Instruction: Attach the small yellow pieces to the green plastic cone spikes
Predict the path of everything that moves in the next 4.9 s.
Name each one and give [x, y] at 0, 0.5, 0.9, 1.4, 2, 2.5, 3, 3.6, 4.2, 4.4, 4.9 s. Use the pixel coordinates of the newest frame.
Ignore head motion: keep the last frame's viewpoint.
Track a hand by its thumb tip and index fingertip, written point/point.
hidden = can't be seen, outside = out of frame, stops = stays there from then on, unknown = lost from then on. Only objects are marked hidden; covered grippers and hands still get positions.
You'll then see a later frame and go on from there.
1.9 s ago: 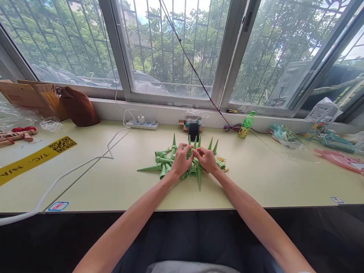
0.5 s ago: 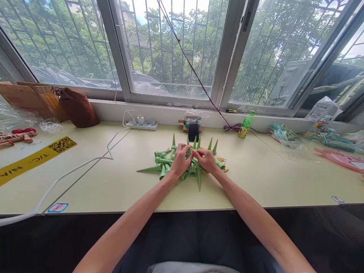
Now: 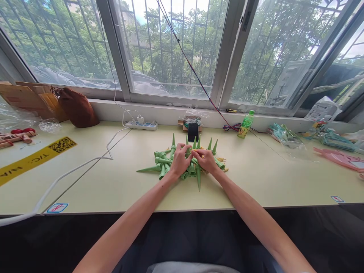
right hand: [193, 152]/[197, 160] [193, 151]/[193, 153] [192, 151]/[191, 152] [192, 151]/[194, 156] [193, 151]/[194, 158] [192, 152]/[196, 160] [193, 150]/[192, 149] [194, 150]/[200, 159] [194, 150]/[195, 151] stops

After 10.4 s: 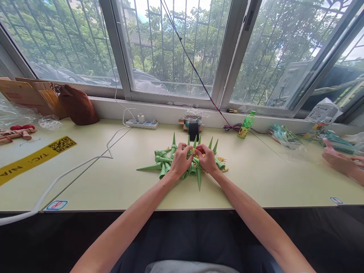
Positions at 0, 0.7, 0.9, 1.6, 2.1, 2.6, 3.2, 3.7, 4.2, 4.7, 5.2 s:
green plastic cone spike: [189, 146] [189, 146] [189, 146] [198, 149] [199, 149] [199, 149] [199, 150] [200, 150] [200, 152] [200, 152] [203, 149]
left hand: [193, 154]/[194, 148] [193, 154]/[194, 148] [193, 154]/[194, 148] [197, 158]/[202, 152] [199, 159]/[200, 153] [198, 159]/[200, 153] [201, 157]/[199, 154] [199, 155]/[201, 154] [197, 154]/[200, 152] [196, 154]/[200, 152] [192, 149]/[194, 147]
right hand: [196, 150]/[195, 151] [196, 150]/[196, 151] [197, 148]/[196, 151] [200, 145]/[197, 147] [199, 146]/[197, 148] [199, 145]/[197, 148] [200, 145]/[198, 148] [201, 145]/[199, 148] [202, 144]/[200, 148] [202, 145]/[200, 149] [203, 140]/[202, 143]

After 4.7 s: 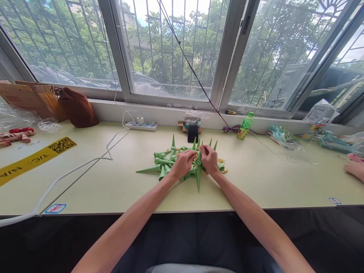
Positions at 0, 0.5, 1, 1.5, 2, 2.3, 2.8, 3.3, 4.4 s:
green plastic cone spike: [200, 153] [202, 150] [222, 149] [221, 151] stops
green plastic cone spike: [215, 147] [215, 147] [215, 147] [215, 147] [215, 147] [215, 147] [215, 148] [218, 144] [202, 151]
left hand: [195, 156]/[199, 154] [191, 151]/[194, 148] [193, 152]/[195, 153] [194, 153]/[195, 156] [194, 153]/[195, 156] [195, 153]/[195, 156] [195, 153]/[196, 156] [195, 153]/[196, 156] [199, 160]/[200, 153]
right hand: [201, 146]/[199, 150] [203, 142]/[201, 144] [225, 142]/[223, 144] [218, 147]/[218, 146] [217, 147]/[218, 147] [216, 147]/[219, 143] [213, 147]/[216, 143] [217, 141]/[221, 137] [203, 150]/[203, 149]

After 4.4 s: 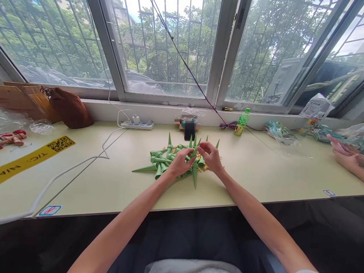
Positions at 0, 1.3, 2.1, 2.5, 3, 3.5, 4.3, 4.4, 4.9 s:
green plastic cone spike: [196, 149] [182, 143] stops
left hand: [195, 157]/[196, 151] [190, 147]/[190, 148] stops
right hand: [199, 148]/[199, 147] [217, 139]/[214, 142] [217, 155]/[218, 156] [217, 156]/[218, 156] [216, 156]/[218, 157] [215, 154]/[217, 155] [215, 152]/[217, 154] stops

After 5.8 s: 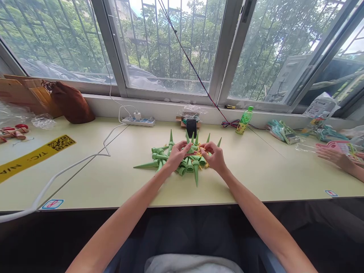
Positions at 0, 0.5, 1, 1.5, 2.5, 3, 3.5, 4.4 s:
green plastic cone spike: [188, 141] [190, 141] [190, 141] [191, 142] [192, 142] [193, 144] stops
left hand: [193, 144]/[193, 146] [195, 146]/[196, 146] [194, 146]/[195, 146] [194, 147]/[196, 146] [195, 148]/[194, 149] [196, 151]/[196, 148] [194, 152]/[198, 146] [193, 153]/[198, 146]
right hand: [201, 150]/[204, 151] [198, 150]/[201, 151] [198, 150]/[199, 151] [197, 151]/[194, 150] [197, 151]/[195, 151] [198, 150]/[196, 150] stops

